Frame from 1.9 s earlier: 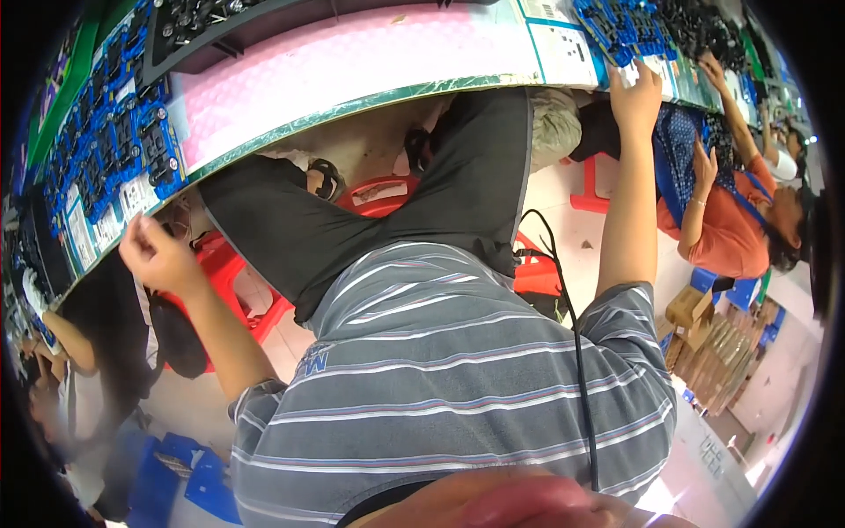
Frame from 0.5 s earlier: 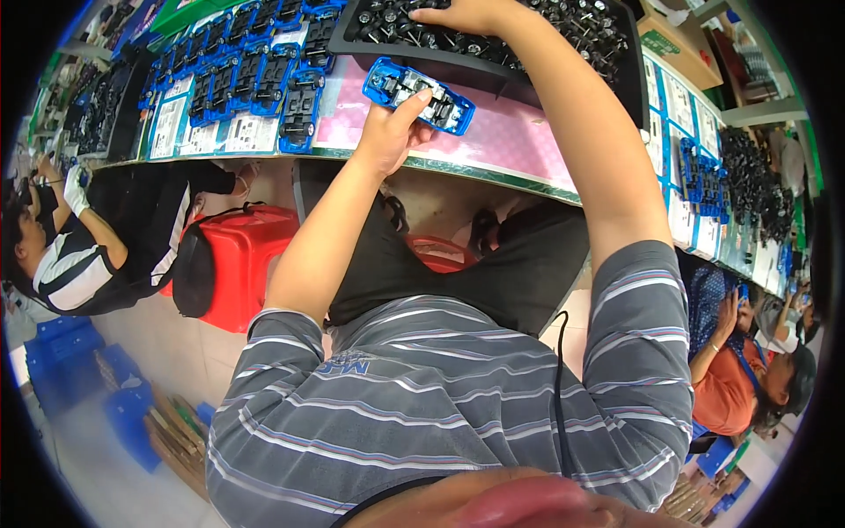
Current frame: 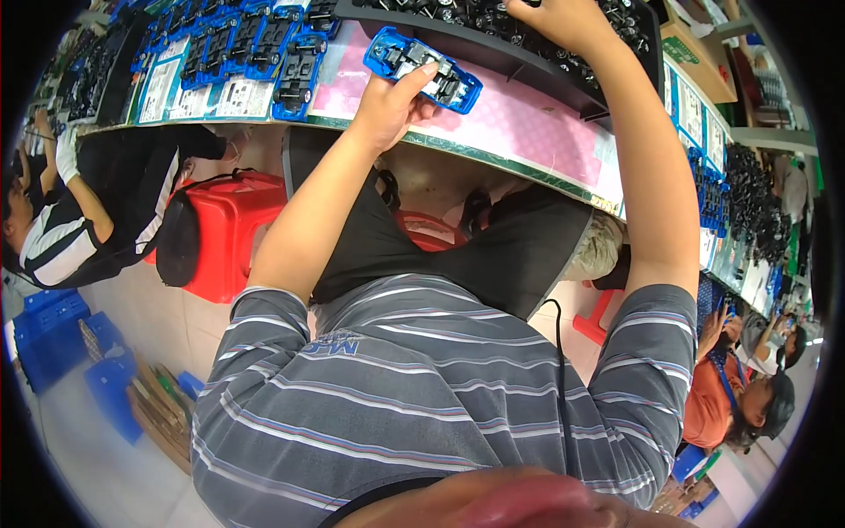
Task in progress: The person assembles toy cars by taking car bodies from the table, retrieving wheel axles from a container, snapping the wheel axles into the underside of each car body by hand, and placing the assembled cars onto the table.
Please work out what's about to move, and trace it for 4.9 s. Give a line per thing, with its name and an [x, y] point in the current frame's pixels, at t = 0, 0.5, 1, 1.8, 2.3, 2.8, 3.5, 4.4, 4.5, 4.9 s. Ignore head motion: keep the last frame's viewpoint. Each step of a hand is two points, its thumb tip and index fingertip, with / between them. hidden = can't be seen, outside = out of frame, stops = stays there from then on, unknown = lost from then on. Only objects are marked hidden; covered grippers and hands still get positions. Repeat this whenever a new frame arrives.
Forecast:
blue toy car body: [422, 70] [423, 67] [442, 92] [468, 106] [461, 106] [456, 110] [278, 149] [159, 57] [173, 47] hidden
blue toy car body: hidden hidden hidden hidden hidden hidden hidden hidden [706, 212] [662, 215]
axle with black wheels: hidden [632, 53] [651, 69] [498, 128] [491, 125] hidden hidden hidden hidden hidden
axle with black wheels: hidden hidden hidden hidden [633, 83] [475, 83] hidden hidden hidden hidden
left hand: [431, 64]/[436, 70] [438, 65]/[443, 71] [458, 88]/[461, 98] [483, 106]/[484, 113] [476, 103]/[480, 115] [487, 122]/[484, 126] [251, 140]/[272, 125] [167, 60]/[159, 62] [183, 57]/[173, 56] [500, 217]/[498, 174]
right hand: [514, 3]/outside [614, 57]/[623, 52] [639, 67]/[656, 77] [477, 145]/[515, 94] [630, 84]/[638, 78] [486, 113]/[502, 71] [629, 166]/[635, 161] [683, 222]/[694, 211] [687, 231]/[695, 218] [647, 207]/[672, 182]

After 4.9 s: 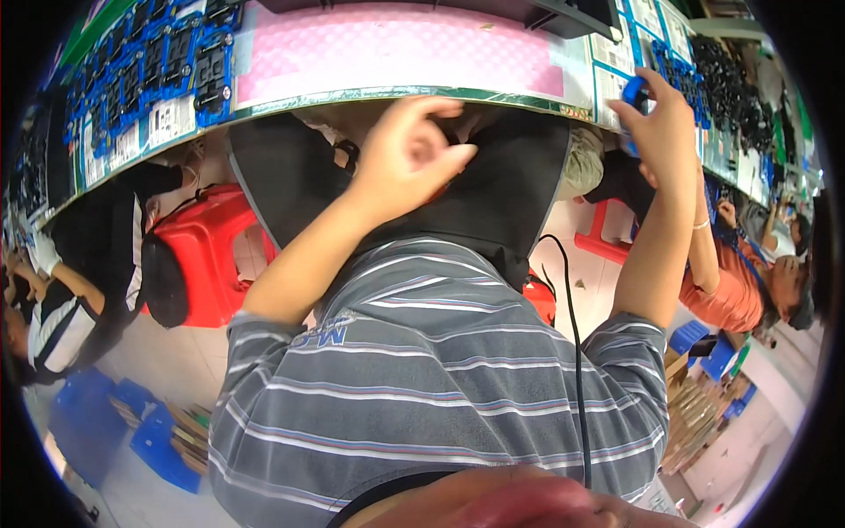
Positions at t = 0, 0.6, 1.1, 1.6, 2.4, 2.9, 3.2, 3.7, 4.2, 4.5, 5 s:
blue toy car body: [635, 108] [441, 87] [427, 85] [433, 94] [410, 110] [402, 102] [405, 102] [408, 101] [407, 92] [410, 92] [405, 97]
axle with black wheels: hidden hidden hidden hidden hidden hidden outside outside [505, 44] [443, 102] [439, 105]
left hand: [458, 152]/[443, 107] [443, 90]/[456, 68] [425, 82]/[444, 65] [423, 94]/[449, 64] [430, 125]/[434, 81] [421, 110]/[425, 71] [426, 112]/[427, 75] [429, 109]/[431, 77] [425, 95]/[434, 95] [422, 93]/[433, 94] [412, 91]/[429, 92]
right hand: [616, 102]/[635, 72] outside outside outside outside outside outside outside [516, 69]/[531, 40] [436, 130]/[460, 84] outside

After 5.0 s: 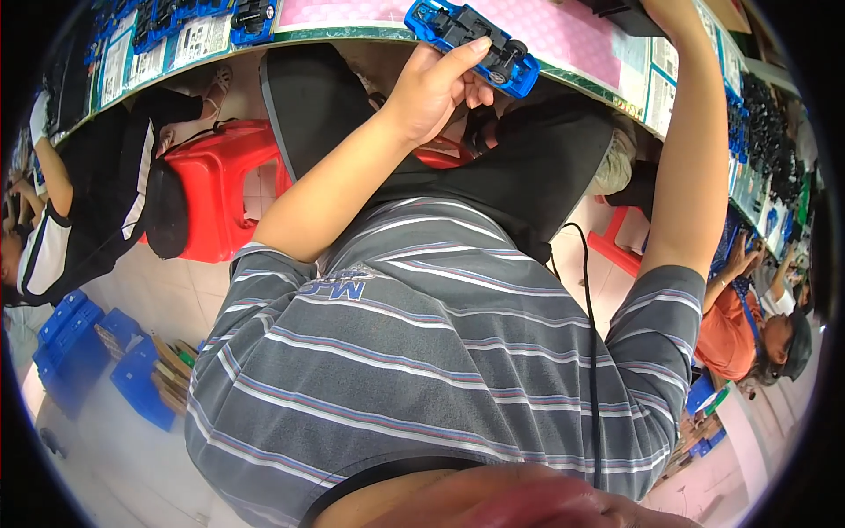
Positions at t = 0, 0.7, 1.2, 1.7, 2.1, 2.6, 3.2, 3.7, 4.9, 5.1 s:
blue toy car body: [471, 46] [479, 45] [477, 46] [478, 44] [479, 48] [483, 44] [475, 52] [465, 58] [478, 6] [478, 6]
axle with black wheels: [506, 63] [509, 64] [507, 67] [508, 67] [504, 71] hidden hidden hidden [487, 7] hidden
axle with black wheels: hidden hidden hidden hidden outside [480, 34] [467, 43] [455, 53] [548, 53] [527, 84]
left hand: [481, 41]/[497, 48] [494, 44]/[503, 54] [497, 47]/[504, 53] [496, 46]/[501, 52] [498, 52]/[501, 52] [509, 85]/[509, 64] [497, 91]/[508, 86] [482, 94]/[491, 106] [457, 0]/outside [531, 79]/[527, 31]
right hand: outside outside outside outside outside [466, 58]/[500, 25] [449, 68]/[484, 26] [446, 74]/[475, 33] [574, 43]/[584, 26] [555, 63]/[566, 45]

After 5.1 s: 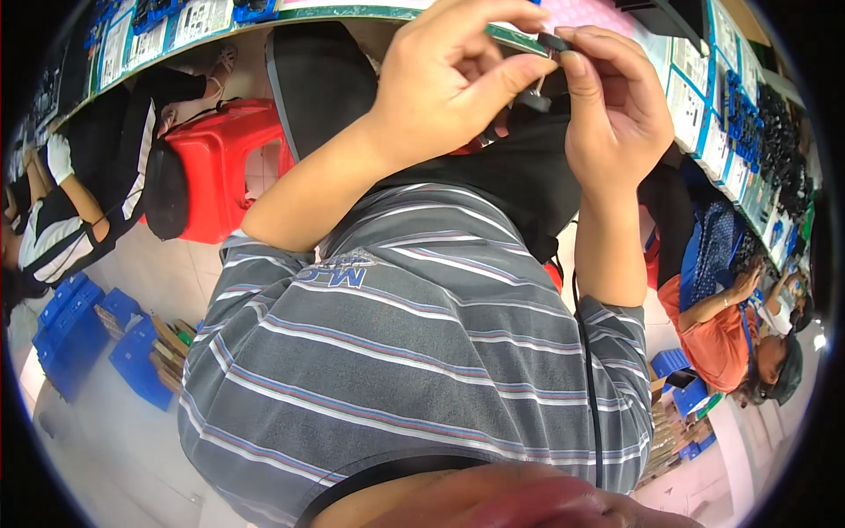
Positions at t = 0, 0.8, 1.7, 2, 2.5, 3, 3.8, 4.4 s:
blue toy car body: [532, 4] [532, 4] outside outside [421, 4] [181, 36] [146, 4] hidden
axle with black wheels: hidden hidden hidden outside [459, 31] [197, 47] hidden hidden
axle with black wheels: [543, 73] [533, 97] outside outside outside [166, 29] hidden hidden
left hand: [548, 67]/[546, 17] [537, 85]/[537, 57] [457, 32]/[455, 22] [459, 24]/[455, 12] [430, 27]/[422, 22] [170, 46]/[169, 44] [147, 4]/[141, 16] [164, 3]/[138, 17]
right hand: [573, 53]/[586, 35] [549, 76]/[564, 53] outside [484, 5]/outside [442, 56]/outside [614, 22]/[617, 18] [601, 18]/[605, 14] [600, 18]/[605, 16]

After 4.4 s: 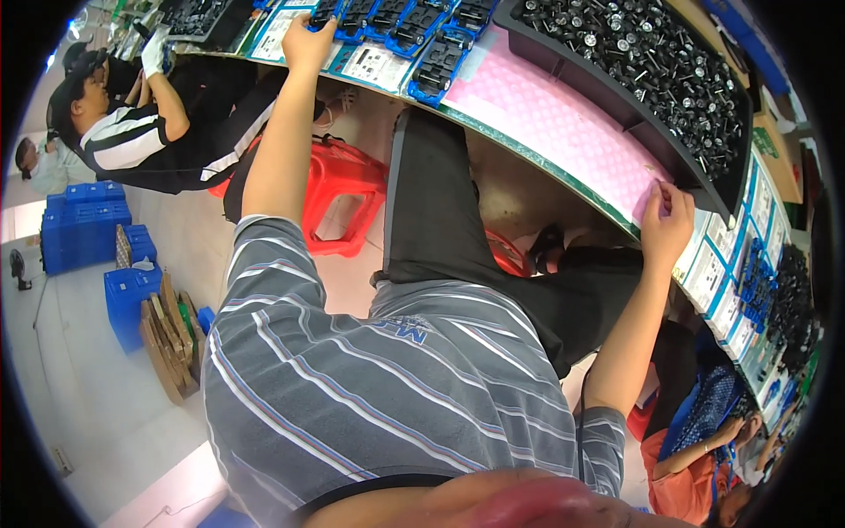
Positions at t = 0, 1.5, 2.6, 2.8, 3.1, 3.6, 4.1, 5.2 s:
blue toy car body: hidden hidden [721, 265] [599, 211] [584, 202] [581, 197] [590, 204] [588, 191]
axle with black wheels: hidden hidden hidden hidden [725, 155] [733, 162] [719, 170] [607, 215]
left hand: [336, 19]/[309, 15] [346, 100]/[342, 80] [609, 260]/[613, 248] [609, 228]/[613, 211] [594, 217]/[597, 209] [595, 213]/[597, 208] [606, 221]/[602, 214] [591, 189]/[602, 201]
right hand: [659, 185]/[664, 183] [733, 274]/[741, 274] [701, 294]/[703, 300] [672, 269]/[678, 274] [718, 162]/[733, 151] [734, 165]/[735, 157] [714, 169]/[724, 164] [592, 229]/[631, 198]

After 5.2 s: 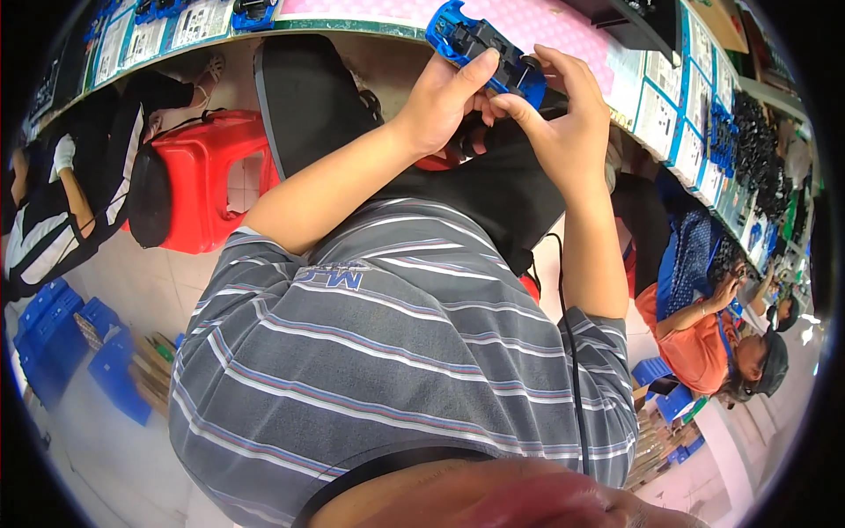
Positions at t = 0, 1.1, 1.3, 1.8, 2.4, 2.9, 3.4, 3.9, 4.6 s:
blue toy car body: [485, 55] [476, 59] [466, 52] [466, 64] [207, 45] [115, 39] [113, 12] hidden hidden
blue toy car body: hidden hidden hidden hidden hidden hidden [718, 156] [642, 115] [462, 99]
axle with black wheels: [518, 77] [505, 89] [459, 74] [338, 54] [224, 60] hidden hidden hidden hidden
axle with black wheels: hidden outside [479, 30] [454, 52] [185, 30] hidden hidden hidden hidden
left hand: [487, 52]/[506, 64] [489, 62]/[494, 70] [499, 71]/[498, 74] [488, 94]/[487, 81] [177, 52]/[201, 27] [120, 33]/[126, 29] [115, 19]/[111, 23] [485, 122]/[487, 104] [477, 100]/[478, 79]
right hand: [504, 98]/[543, 51] outside [481, 49]/[498, 37] [467, 60]/[490, 37] [620, 67]/[624, 77] [678, 130]/[679, 136] [707, 160]/[724, 161] [645, 155]/[645, 160] outside

